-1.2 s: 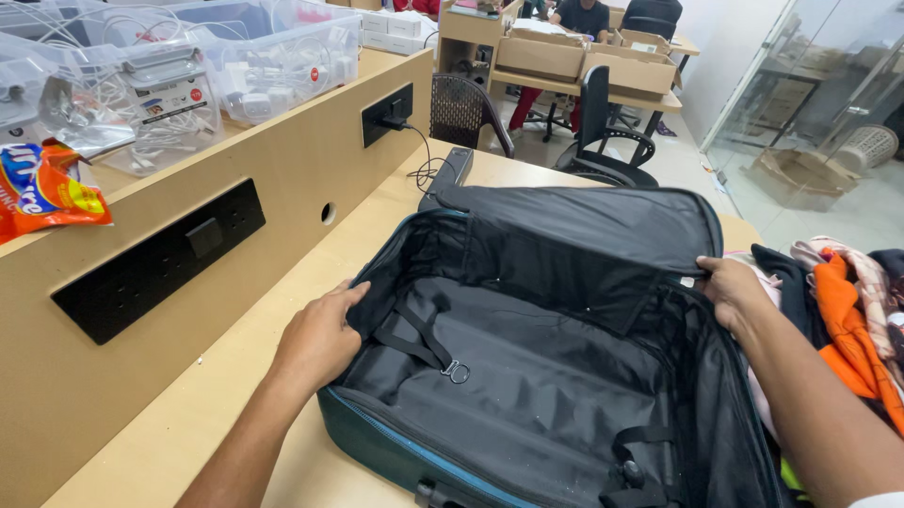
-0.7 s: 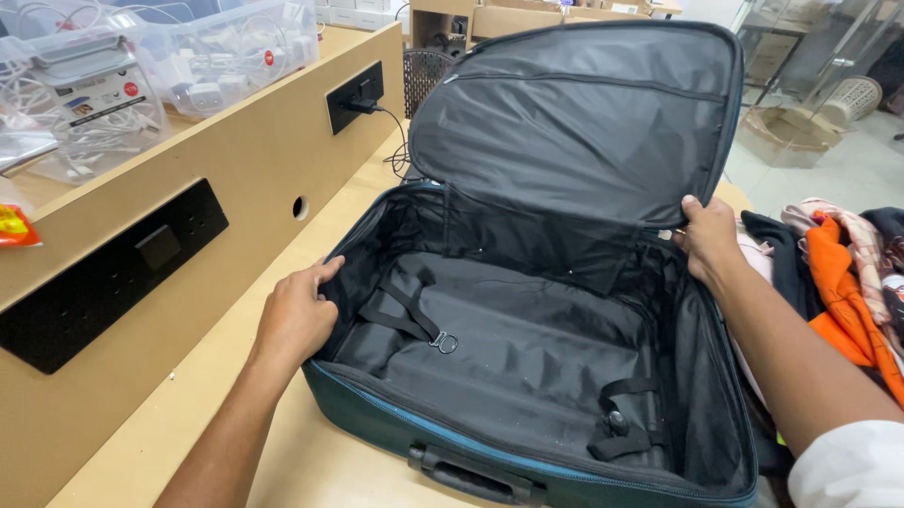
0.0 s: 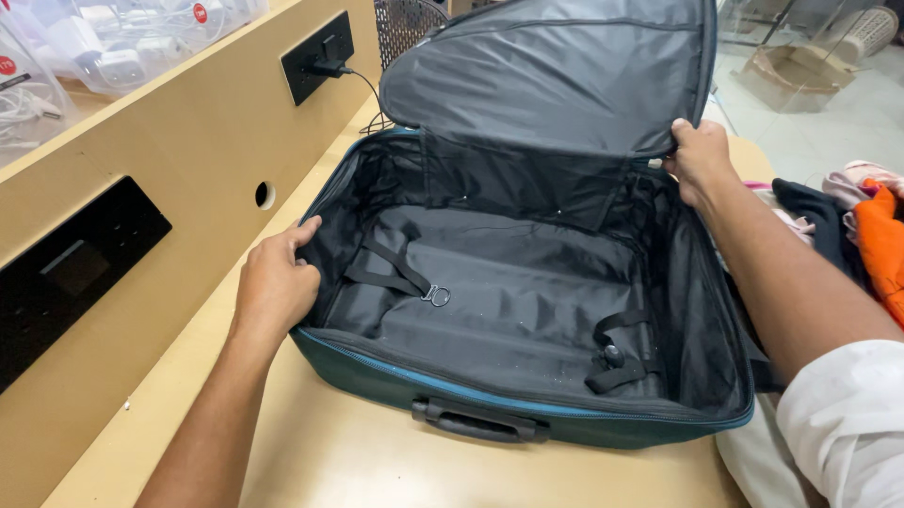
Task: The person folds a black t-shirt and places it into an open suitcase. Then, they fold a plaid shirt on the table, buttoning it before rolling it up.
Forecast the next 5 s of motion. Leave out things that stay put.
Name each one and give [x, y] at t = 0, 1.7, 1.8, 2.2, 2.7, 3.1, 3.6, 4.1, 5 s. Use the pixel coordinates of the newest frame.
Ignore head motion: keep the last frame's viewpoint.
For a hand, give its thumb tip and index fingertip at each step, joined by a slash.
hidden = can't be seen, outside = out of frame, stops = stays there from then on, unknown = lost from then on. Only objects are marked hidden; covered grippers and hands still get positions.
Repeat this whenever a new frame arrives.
dark teal suitcase: [520, 275] [564, 287] [564, 287] [564, 287] [533, 335] [507, 411] stops
left hand: [292, 268]/[316, 219] [340, 336]/[297, 279] [362, 379]/[311, 313] [435, 463]/[390, 382] [524, 437]/[494, 346] [567, 478]/[529, 381] outside/[601, 500] [212, 499]/[205, 487] [122, 486]/outside

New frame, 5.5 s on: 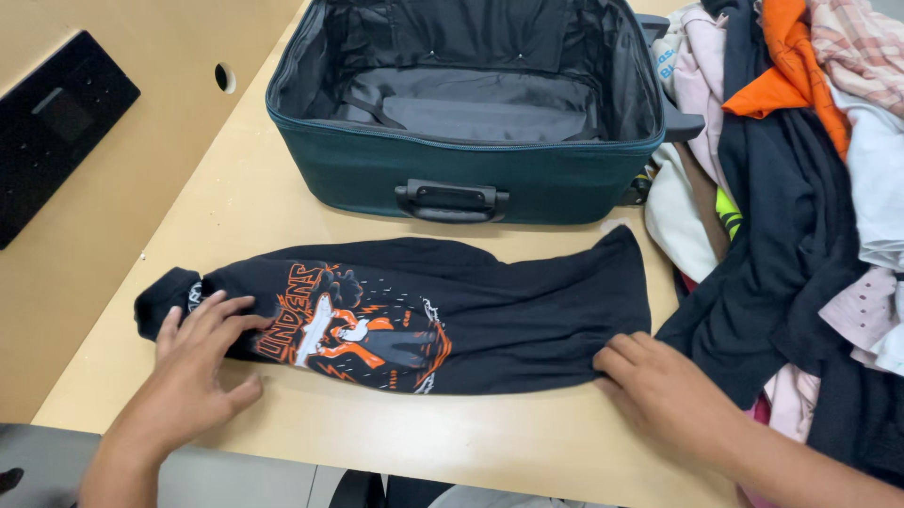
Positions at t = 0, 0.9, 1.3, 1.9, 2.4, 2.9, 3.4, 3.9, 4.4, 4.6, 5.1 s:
black t-shirt with orange print: [417, 317] [441, 325] [413, 339] [403, 334] [418, 342] [431, 345] [413, 348] [419, 346] [412, 356] stops
left hand: [261, 378]/[261, 324] [217, 365]/[208, 347] [124, 282]/[146, 283] [287, 307]/[263, 283] [301, 310]/[270, 281] [224, 279]/[209, 275] [150, 232]/[161, 248] [177, 238]/[162, 242] [202, 354]/[148, 324] [167, 333]/[143, 351] [222, 399]/[185, 433]
right hand: [600, 388]/[596, 366] [696, 392]/[707, 385] [701, 271]/[674, 279] [583, 393]/[573, 326] [631, 463]/[608, 383] [632, 298]/[614, 240] [636, 290]/[641, 272] [602, 335]/[624, 304] [587, 450]/[583, 348] [612, 392]/[613, 321] [624, 297]/[626, 265]

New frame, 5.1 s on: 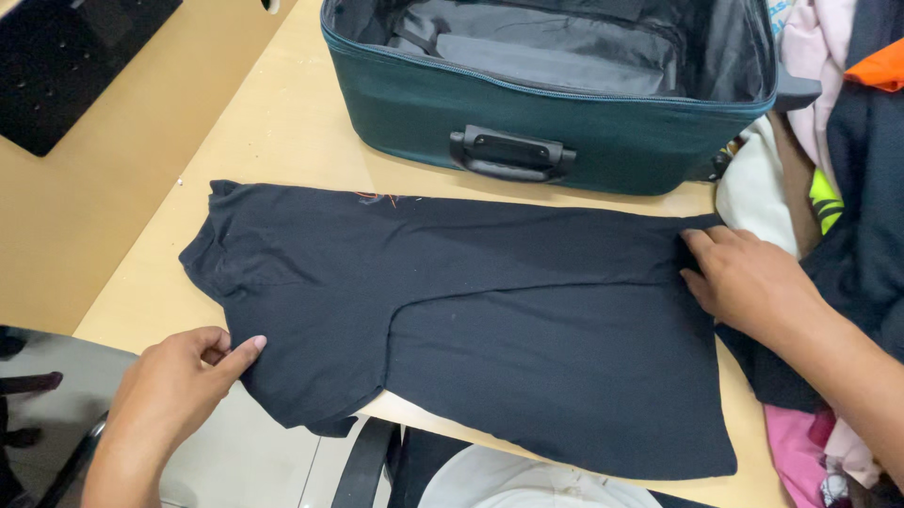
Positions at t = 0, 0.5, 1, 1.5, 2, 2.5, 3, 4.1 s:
black t-shirt with orange print: [459, 322] [446, 327] [438, 326] [444, 266] [442, 305] [452, 305] [457, 307] [444, 306]
left hand: [257, 346]/[220, 375] [197, 358]/[189, 391] [89, 179]/[153, 196] outside [175, 157]/[201, 170] [212, 225]/[215, 254] [204, 234]/[229, 250] [219, 396]/[219, 397]
right hand: [687, 276]/[694, 242] [695, 284]/[695, 268] [709, 232]/[714, 218] [757, 151]/[743, 148] [671, 280]/[674, 264] [663, 295]/[665, 263] [665, 297]/[666, 269] [648, 494]/[651, 461]

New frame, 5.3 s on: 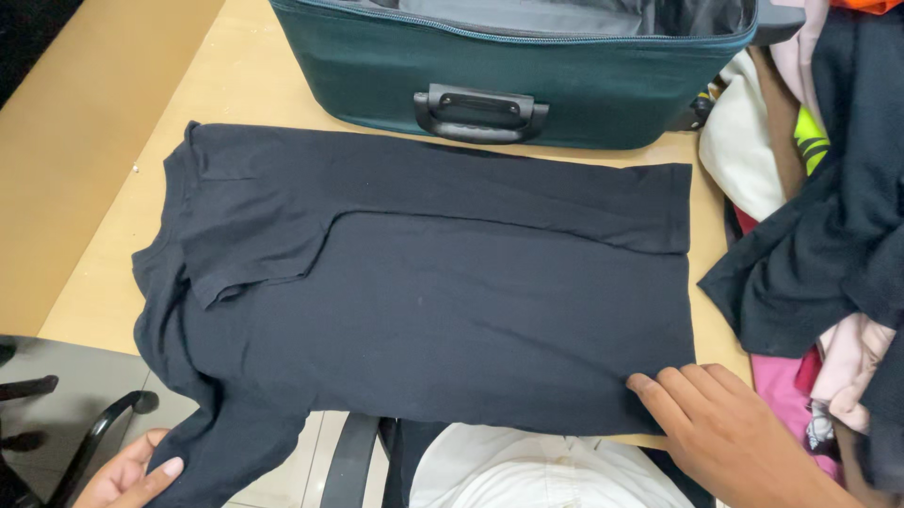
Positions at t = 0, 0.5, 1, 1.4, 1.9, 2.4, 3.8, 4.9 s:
black t-shirt with orange print: [424, 289] [417, 288] [418, 284] [420, 270] [420, 260] [413, 260] [418, 259] [418, 237]
left hand: [176, 462]/[190, 435] [116, 476]/[149, 446] [85, 348]/[98, 333] [204, 142]/[199, 162] [204, 189]/[188, 209] [151, 240]/[139, 262] [281, 231]/[278, 205] [261, 201]/[252, 180]
right hand: [671, 428]/[633, 378] [665, 447]/[636, 398] [663, 454]/[642, 418] [653, 394]/[647, 386] [652, 381]/[660, 365] [654, 372]/[665, 365] [658, 326]/[657, 306] [621, 339]/[621, 264]

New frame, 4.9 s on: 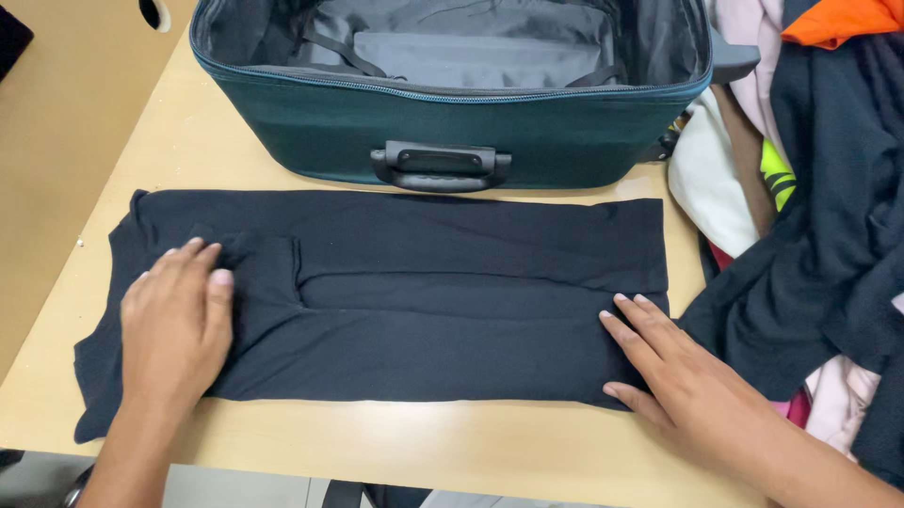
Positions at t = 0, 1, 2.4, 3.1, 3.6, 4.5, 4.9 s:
black t-shirt with orange print: [388, 299] [398, 302] [450, 330] [337, 327] [301, 329] [279, 325] [272, 328]
left hand: [221, 273]/[212, 250] [167, 239]/[141, 227] [747, 462]/[735, 440] [348, 399]/[336, 333] [290, 377]/[268, 338] [98, 366]/[36, 352] [361, 425]/[327, 382]
right hand: [610, 393]/[604, 312] [619, 398]/[609, 315] [717, 208]/[708, 195] [454, 178]/[417, 156] [257, 184]/[263, 195] [186, 185]/[185, 149] [315, 243]/[277, 233]

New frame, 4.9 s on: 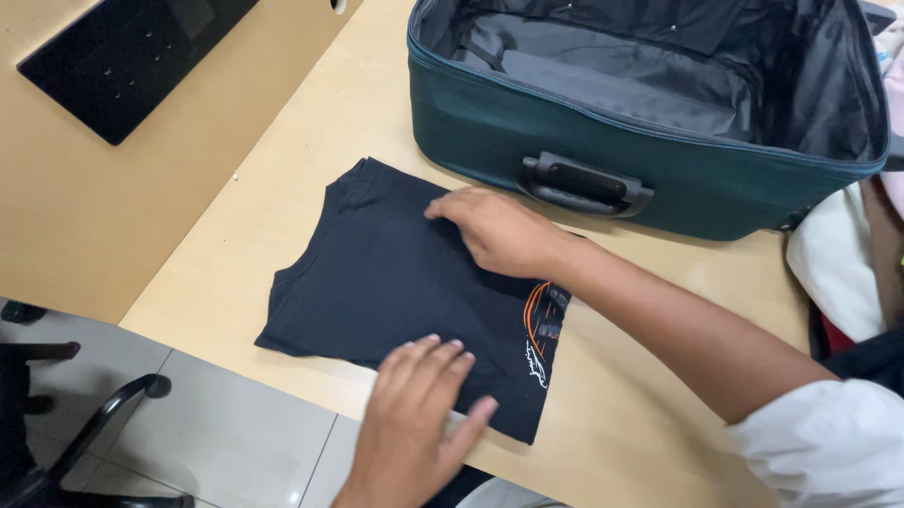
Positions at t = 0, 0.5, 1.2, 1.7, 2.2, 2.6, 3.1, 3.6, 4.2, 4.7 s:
black t-shirt with orange print: [417, 296] [423, 299] [466, 313] [451, 319] [445, 297] [446, 293] [459, 308] [506, 317] [559, 237] outside
left hand: [486, 406]/[462, 358] [506, 450]/[503, 411] [353, 362]/[379, 352] [396, 374]/[390, 334] [496, 357]/[443, 295] [498, 372]/[445, 300] [489, 372]/[453, 309] [484, 322]/[421, 232] [478, 287]/[487, 262] outside
right hand: [463, 230]/[432, 213] [592, 306]/[571, 290] [480, 196]/[480, 189] [447, 238]/[435, 206] [443, 281]/[432, 219] [459, 259]/[485, 197] [491, 286]/[500, 256] [530, 299]/[507, 243] [614, 201]/[625, 174] outside

